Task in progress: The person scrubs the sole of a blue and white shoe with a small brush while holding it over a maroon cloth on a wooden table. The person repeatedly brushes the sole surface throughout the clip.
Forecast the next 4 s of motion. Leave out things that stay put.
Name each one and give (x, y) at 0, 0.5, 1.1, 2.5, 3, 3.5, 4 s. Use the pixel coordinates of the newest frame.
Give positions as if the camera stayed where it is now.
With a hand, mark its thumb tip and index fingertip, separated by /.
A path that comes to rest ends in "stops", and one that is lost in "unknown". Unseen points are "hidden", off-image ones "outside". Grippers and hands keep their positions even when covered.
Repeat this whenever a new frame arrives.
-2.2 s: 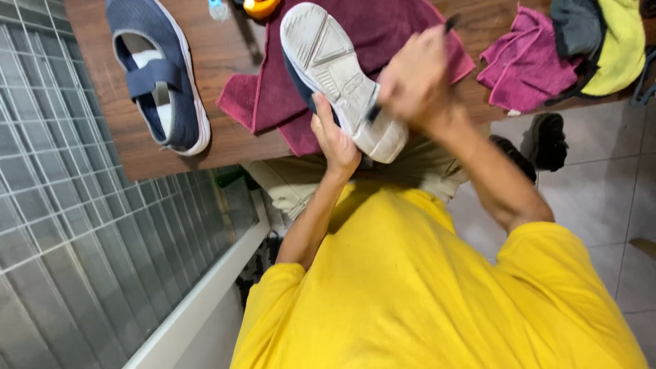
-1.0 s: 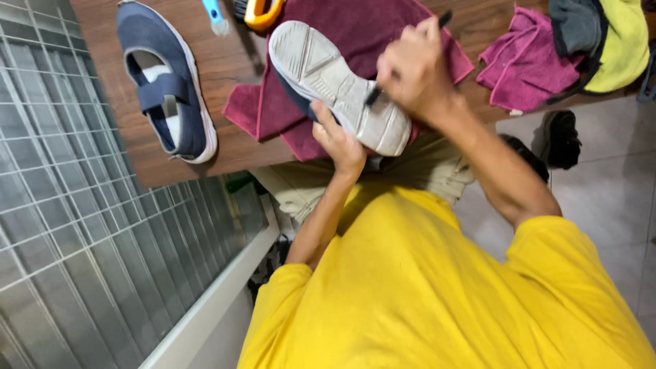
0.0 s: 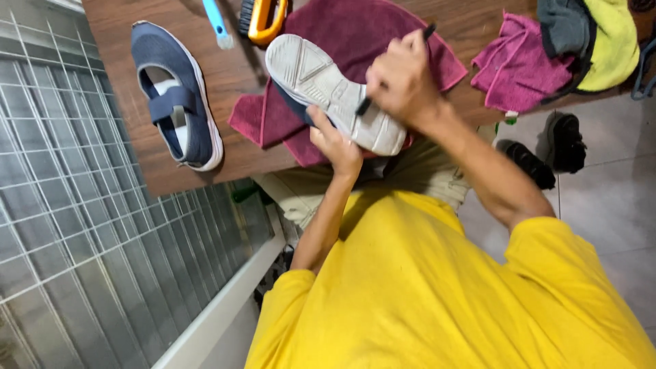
small black brush: (395, 70) (395, 70) (378, 105) (405, 71) (412, 58) (416, 54) (419, 49)
left hand: (313, 113)/(335, 131) (314, 114)/(335, 136) (316, 113)/(336, 132) (317, 117)/(338, 100) (318, 115)/(348, 106) (316, 120)/(341, 100) (318, 119)/(348, 105)
right hand: (367, 82)/(382, 93) (370, 82)/(384, 94) (362, 105)/(372, 114) (378, 79)/(395, 84) (381, 71)/(395, 81) (381, 69)/(399, 81) (387, 65)/(402, 75)

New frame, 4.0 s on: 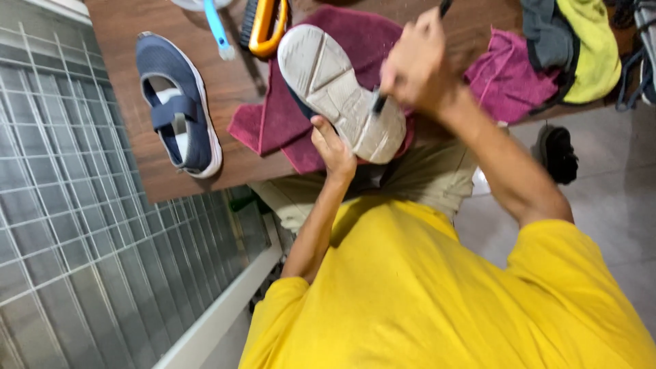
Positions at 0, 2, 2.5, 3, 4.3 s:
blue shoe with white sole: (339, 94) (329, 106) (329, 104) (326, 98) (335, 95)
small black brush: (411, 57) (387, 24) hidden hidden (404, 70)
left hand: (315, 124)/(343, 112) (315, 127)/(332, 136) (311, 120)/(330, 104) (310, 113)/(328, 102) (333, 121)/(349, 141)
right hand: (380, 73)/(396, 82) (385, 7)/(408, 36) unknown

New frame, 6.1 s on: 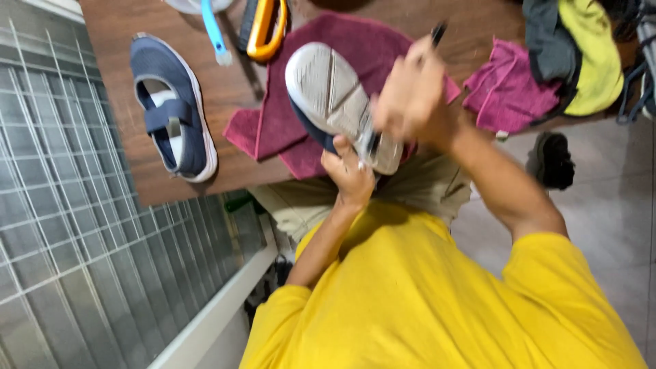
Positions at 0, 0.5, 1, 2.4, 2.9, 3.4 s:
small black brush: (404, 92) (408, 84) (411, 65) (411, 66) (412, 74) (403, 94)
right hand: (377, 94)/(395, 114) (407, 59)/(411, 94) (388, 75)/(406, 89) (379, 98)/(390, 93) (394, 65)/(406, 98) (373, 94)/(394, 112)

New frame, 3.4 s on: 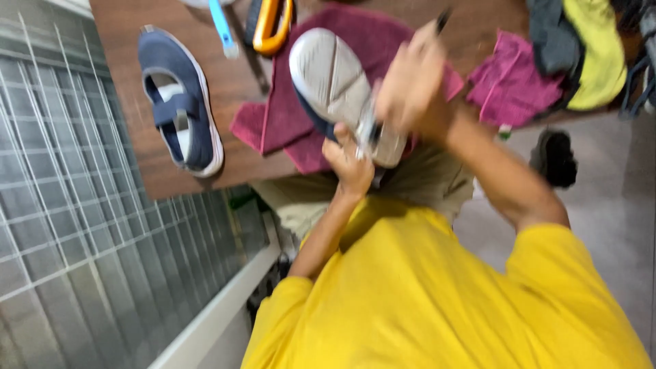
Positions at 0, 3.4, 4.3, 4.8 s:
blue shoe with white sole: (341, 94) (341, 99) (336, 104) (325, 103)
left hand: (339, 127)/(355, 139) (327, 131)/(342, 148) (310, 117)/(323, 103) (300, 113)/(300, 96)
right hand: (378, 81)/(398, 99) (394, 68)/(406, 94) unknown

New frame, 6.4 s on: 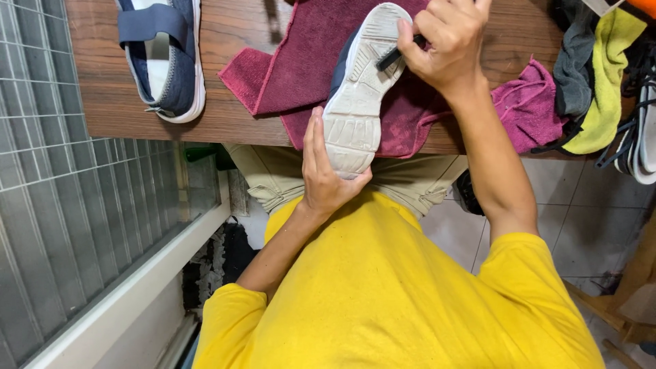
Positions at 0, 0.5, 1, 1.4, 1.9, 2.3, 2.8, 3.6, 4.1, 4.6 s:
blue shoe with white sole: (362, 88) (366, 90) (370, 85) (377, 82) (380, 83) (381, 85) (383, 82) (388, 84) stops
small black brush: (422, 37) (436, 26) (430, 29) (433, 27) (433, 29) (412, 59) (422, 60) (459, 28) (460, 26) (461, 19)
left hand: (364, 156)/(318, 120) (361, 154)/(324, 114) (362, 156)/(335, 103) (360, 150)/(342, 99) (368, 153)/(343, 103) (372, 149)/(336, 104) (376, 148)/(342, 111) (371, 151)/(342, 101) (372, 151)/(345, 100) (376, 146)/(346, 98)
right hand: (403, 16)/(427, 41) (408, 19)/(422, 42) (396, 23)/(417, 44) (395, 36)/(411, 58) (396, 39)/(410, 59) (382, 50)/(399, 75) (396, 47)/(403, 76) (424, 30)/(432, 57) (424, 22)/(436, 49) (423, 21)/(434, 46)

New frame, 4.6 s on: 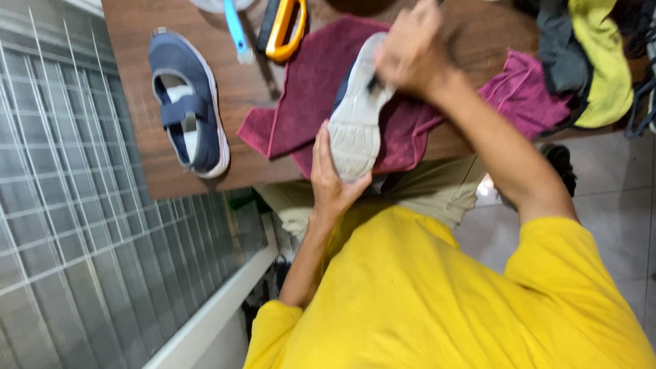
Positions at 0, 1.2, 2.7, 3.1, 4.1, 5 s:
small black brush: (406, 43) (392, 75) (406, 84) (419, 69) (431, 55) (428, 51)
right hand: (375, 54)/(391, 69) (371, 72)/(387, 85) (391, 78)/(405, 94) (388, 79)/(406, 96) (396, 54)/(415, 77) (398, 57)/(411, 77)

